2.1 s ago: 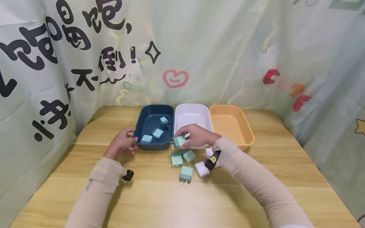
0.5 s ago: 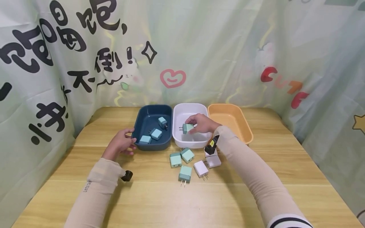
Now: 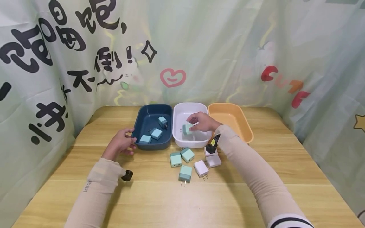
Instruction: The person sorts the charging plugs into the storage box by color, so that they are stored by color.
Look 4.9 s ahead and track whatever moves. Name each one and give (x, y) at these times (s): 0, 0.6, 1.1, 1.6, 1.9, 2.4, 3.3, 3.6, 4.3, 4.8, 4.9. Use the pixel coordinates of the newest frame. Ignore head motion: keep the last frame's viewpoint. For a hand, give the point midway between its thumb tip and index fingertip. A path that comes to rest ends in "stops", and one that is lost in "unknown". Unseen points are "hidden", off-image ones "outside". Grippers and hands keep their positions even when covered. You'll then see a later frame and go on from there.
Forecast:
mint green charging plug: (185, 174) (185, 174) (185, 174) (185, 174) (185, 174) (185, 174) (185, 174) (185, 173) (185, 167) (185, 160) (185, 159)
right hand: (192, 126) (194, 128) (192, 137) (194, 149) (193, 159) (191, 169) (188, 176) (187, 176) (187, 169) (187, 163) (188, 161)

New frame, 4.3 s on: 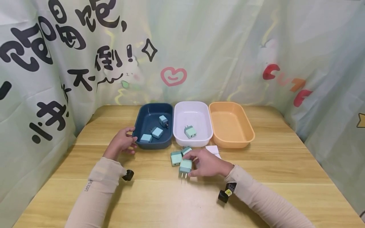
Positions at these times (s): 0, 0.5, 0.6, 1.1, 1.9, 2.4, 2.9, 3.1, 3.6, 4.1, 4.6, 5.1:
mint green charging plug: (185, 167) (185, 159) (186, 158) (186, 149) (187, 137) (188, 132) (188, 128) (188, 127) (189, 122) (188, 119) stops
right hand: (188, 168) (188, 162) (189, 160) (190, 151) (190, 139) (191, 133) (191, 130) (191, 128) (192, 124) (191, 121) stops

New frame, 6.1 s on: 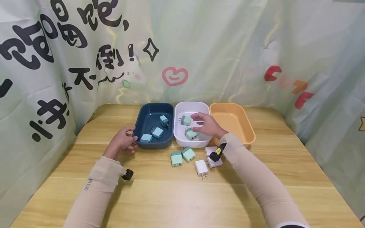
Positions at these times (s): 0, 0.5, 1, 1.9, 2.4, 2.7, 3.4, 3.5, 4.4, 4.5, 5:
mint green charging plug: (188, 155) (188, 155) (188, 155) (188, 155) (188, 156) (188, 157) (188, 158) (188, 158) (186, 155) (186, 154) (186, 147)
right hand: (194, 123) (194, 130) (195, 137) (193, 156) (192, 158) (191, 158) (190, 158) (189, 159) (188, 155) (188, 155) (188, 149)

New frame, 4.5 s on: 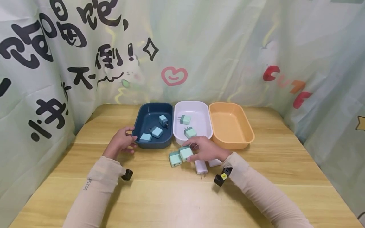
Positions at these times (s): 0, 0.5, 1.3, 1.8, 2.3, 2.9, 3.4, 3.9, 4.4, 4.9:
mint green charging plug: (186, 153) (185, 147) (185, 140) (187, 134) (187, 130) (189, 124) (191, 120) (193, 119) (194, 119) (200, 128)
right hand: (188, 154) (187, 149) (186, 139) (189, 136) (189, 130) (191, 125) (193, 122) (195, 120) (196, 120) (198, 119)

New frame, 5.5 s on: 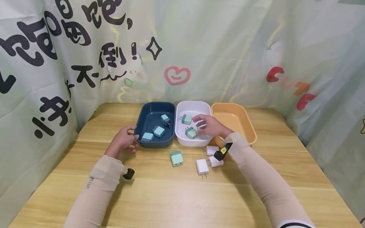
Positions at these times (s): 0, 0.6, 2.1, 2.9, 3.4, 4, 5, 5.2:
mint green charging plug: (177, 158) (177, 158) (177, 158) (176, 158) (176, 156) (177, 149) (182, 137) (182, 133)
right hand: (197, 128) (191, 136) (179, 159) (177, 160) (176, 158) (178, 149) (182, 138) (184, 135)

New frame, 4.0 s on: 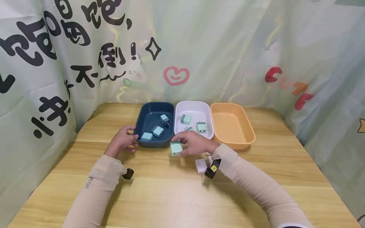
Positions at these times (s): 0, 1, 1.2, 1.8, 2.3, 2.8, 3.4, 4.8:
mint green charging plug: (176, 148) (181, 136) (182, 133) (185, 127) (187, 122) (190, 118) (193, 115) (196, 119)
right hand: (177, 149) (182, 137) (183, 134) (186, 128) (189, 123) (192, 119) (195, 116) (206, 126)

